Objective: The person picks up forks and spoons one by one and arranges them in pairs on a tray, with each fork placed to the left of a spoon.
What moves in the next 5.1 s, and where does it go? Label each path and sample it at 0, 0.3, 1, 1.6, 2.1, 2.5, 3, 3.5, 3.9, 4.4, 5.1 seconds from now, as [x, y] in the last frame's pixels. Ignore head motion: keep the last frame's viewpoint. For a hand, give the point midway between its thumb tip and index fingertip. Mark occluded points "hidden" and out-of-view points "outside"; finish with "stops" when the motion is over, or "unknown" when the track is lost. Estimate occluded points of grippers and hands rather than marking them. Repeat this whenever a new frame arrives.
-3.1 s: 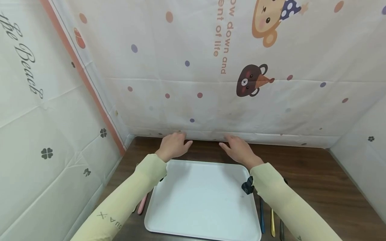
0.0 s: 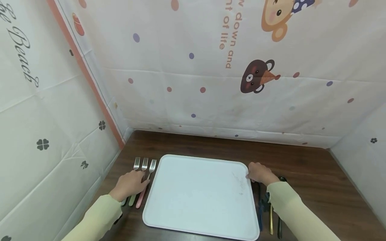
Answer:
pink-handled fork: [146, 185] [146, 185] [146, 184] [147, 181] [154, 180] [160, 181] [163, 183] [165, 184] stops
left hand: [145, 185] [143, 188] [143, 191] [145, 188] [152, 187] [157, 189] [160, 192] [163, 193] [164, 193] [165, 192] [155, 180]

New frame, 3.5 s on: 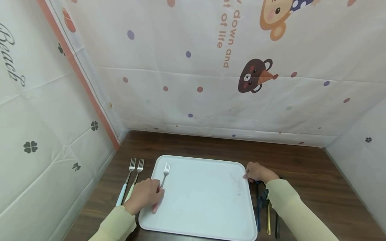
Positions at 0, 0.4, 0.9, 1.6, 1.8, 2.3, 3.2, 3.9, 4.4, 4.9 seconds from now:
left hand: [160, 195] [161, 195] [161, 194] [152, 181] [150, 179] [150, 183] [151, 182] stops
right hand: [249, 181] [249, 181] [249, 181] [249, 181] [249, 181] [249, 181] [264, 186] [262, 191] [259, 186] [258, 188]

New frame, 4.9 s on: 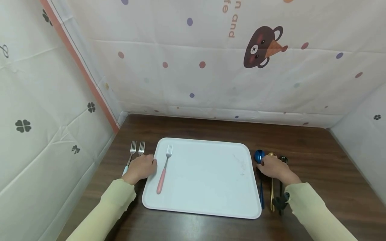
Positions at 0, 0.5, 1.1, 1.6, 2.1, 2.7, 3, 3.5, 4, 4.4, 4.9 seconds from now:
long blue spoon: [261, 179] [260, 178] [261, 178] [257, 174] [243, 172] [230, 173] [222, 173] [211, 173] [201, 172] [196, 172] [189, 172]
right hand: [263, 170] [263, 170] [262, 170] [260, 166] [244, 164] [231, 165] [224, 165] [213, 165] [203, 165] [198, 164] [192, 164]

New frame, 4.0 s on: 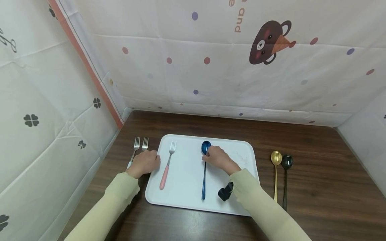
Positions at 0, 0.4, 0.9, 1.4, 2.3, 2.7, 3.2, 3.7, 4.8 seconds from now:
long blue spoon: [204, 169] [200, 169] [193, 169] [188, 169] [183, 169] [181, 169] stops
right hand: [207, 162] [202, 161] [196, 161] [191, 161] [185, 161] stops

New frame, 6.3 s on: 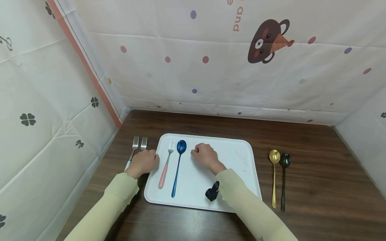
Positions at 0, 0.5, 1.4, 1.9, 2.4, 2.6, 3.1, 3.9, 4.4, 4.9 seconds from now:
left hand: [156, 159] [156, 159] [156, 159] [155, 159] [155, 159] [155, 159] [156, 159] [156, 158] [155, 158] [144, 157]
right hand: [195, 156] [203, 155] [221, 152] [232, 153] [242, 151] [246, 151] [256, 148] [255, 153] stops

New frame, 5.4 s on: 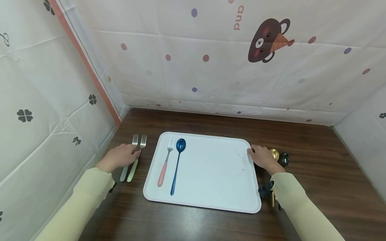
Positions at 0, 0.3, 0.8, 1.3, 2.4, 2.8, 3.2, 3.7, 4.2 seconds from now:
green-handled fork: [136, 160] [136, 160] [136, 160] [137, 159] [138, 159] [142, 158] [147, 159] [156, 159] [164, 159]
left hand: [137, 156] [134, 160] [136, 163] [136, 163] [136, 162] [141, 162] [146, 162] [155, 162] [163, 163]

